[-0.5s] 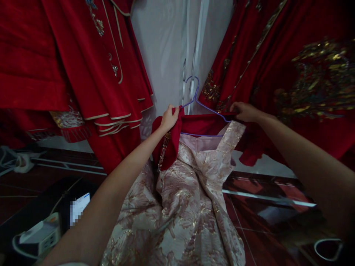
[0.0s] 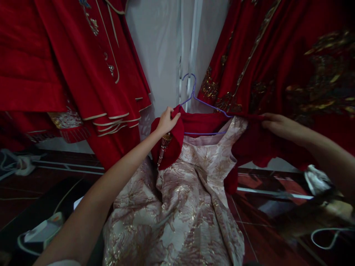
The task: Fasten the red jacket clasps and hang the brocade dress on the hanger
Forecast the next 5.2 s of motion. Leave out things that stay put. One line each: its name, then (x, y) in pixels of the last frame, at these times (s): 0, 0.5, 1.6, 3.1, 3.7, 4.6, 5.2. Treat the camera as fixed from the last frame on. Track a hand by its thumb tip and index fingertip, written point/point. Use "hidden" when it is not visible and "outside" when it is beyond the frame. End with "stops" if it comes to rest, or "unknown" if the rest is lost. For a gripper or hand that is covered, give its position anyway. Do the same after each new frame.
red jacket with gold clasps: (189, 127) (188, 132) (186, 134) (185, 132) (189, 128) (189, 132) (192, 131)
purple wire hanger: (193, 112) (192, 96) stops
left hand: (179, 114)/(175, 115) (175, 120)/(173, 119) (186, 138)/(186, 131) (191, 138)/(191, 136) (193, 136)/(193, 136) (197, 145)/(199, 139) (199, 145)/(200, 138)
right hand: (261, 125)/(255, 123) (199, 139)/(197, 132) (192, 136)/(193, 131) (194, 134)/(191, 128) (194, 132)/(193, 129) (199, 133)/(199, 131) (200, 132)/(202, 129)

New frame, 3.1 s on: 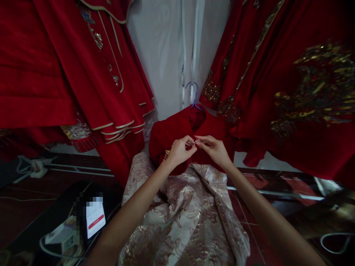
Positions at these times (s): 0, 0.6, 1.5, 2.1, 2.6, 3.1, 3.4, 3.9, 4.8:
red jacket with gold clasps: (190, 140) (193, 136) (193, 140) (196, 139) (198, 139) (199, 140) (197, 138) stops
left hand: (195, 146)/(195, 144) (197, 145)/(197, 144) (201, 153)/(204, 148) (203, 153)/(205, 147) (206, 150)/(204, 144) (205, 153)/(206, 147) (202, 152)/(202, 147) (196, 152)/(198, 147) (198, 150)/(197, 142)
right hand: (199, 143)/(196, 136) (199, 140)/(197, 137) (204, 141)/(204, 139) (205, 140)/(206, 137) (212, 152)/(212, 140) (213, 155)/(213, 143) (210, 153)/(210, 141) (204, 146)/(202, 137) (208, 151)/(212, 139)

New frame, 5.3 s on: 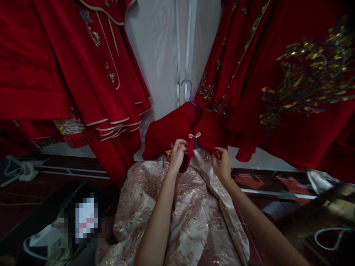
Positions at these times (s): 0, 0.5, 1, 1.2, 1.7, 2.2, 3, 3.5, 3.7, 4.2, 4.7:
left hand: (184, 146)/(187, 143) (209, 164)/(208, 154) (220, 200)/(223, 189) (190, 160)/(191, 158) (175, 146)/(171, 145) (171, 145)/(172, 142) (174, 147)/(173, 144) (169, 162)/(169, 158) (171, 170)/(173, 163) (173, 169)/(173, 166) (174, 170)/(176, 165)
right hand: (214, 153)/(215, 146) (239, 111)/(234, 110) (206, 141)/(206, 137) (205, 154)/(205, 150) (179, 153)/(183, 146) (175, 147)/(177, 142) (177, 145)/(176, 142) (193, 157)/(191, 156) (193, 164)/(192, 160) (191, 170)/(192, 167) (178, 171)/(181, 164)

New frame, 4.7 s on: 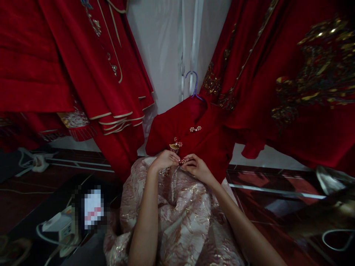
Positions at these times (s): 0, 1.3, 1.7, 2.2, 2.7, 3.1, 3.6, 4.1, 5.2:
pink and gold brocade dress: (177, 207) (177, 207) (177, 207) (177, 207) (177, 207) (177, 207) (177, 207) (177, 207) (188, 197)
red jacket with gold clasps: (190, 135) (190, 135) (190, 135) (191, 134) (192, 136) (192, 136) (196, 136) (198, 136) (199, 121)
left hand: (177, 165)/(180, 161) (183, 164)/(182, 161) (181, 161)/(180, 160) (175, 142)/(177, 142) (173, 140)/(175, 139) (172, 141)/(173, 141) (197, 134)/(196, 130) (199, 132)/(198, 132) (179, 116)/(174, 116)
right hand: (182, 167)/(185, 160) (187, 165)/(186, 159) (185, 165)/(184, 159) (185, 166)/(187, 162) (175, 174)/(175, 166) (178, 174)/(177, 166) (184, 172)/(182, 166) (190, 175)/(186, 168) (213, 116)/(224, 113)

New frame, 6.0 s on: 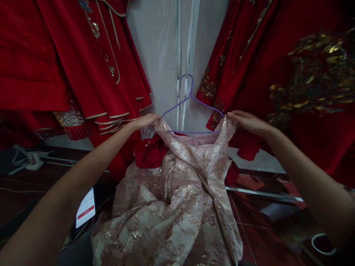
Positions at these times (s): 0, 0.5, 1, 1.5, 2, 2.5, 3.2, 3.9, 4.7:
red jacket with gold clasps: (152, 153) (152, 153) (152, 153) (152, 153) (152, 153) (152, 153) (152, 153) (153, 154) (161, 134)
left hand: (160, 118)/(160, 124) (152, 122)/(150, 127) (178, 132)/(177, 134) (189, 142)/(189, 143) (194, 139)/(195, 141) (147, 127)/(147, 132) (150, 122)/(151, 128) (159, 152)/(158, 147) (179, 98)/(178, 104)
right hand: (228, 113)/(226, 119) (239, 123)/(240, 124) (226, 139)/(226, 139) (249, 129)/(250, 129) (222, 116)/(222, 116) (220, 113)/(222, 119) (222, 112)/(224, 118) (221, 113)/(222, 119) (218, 112)/(225, 120)

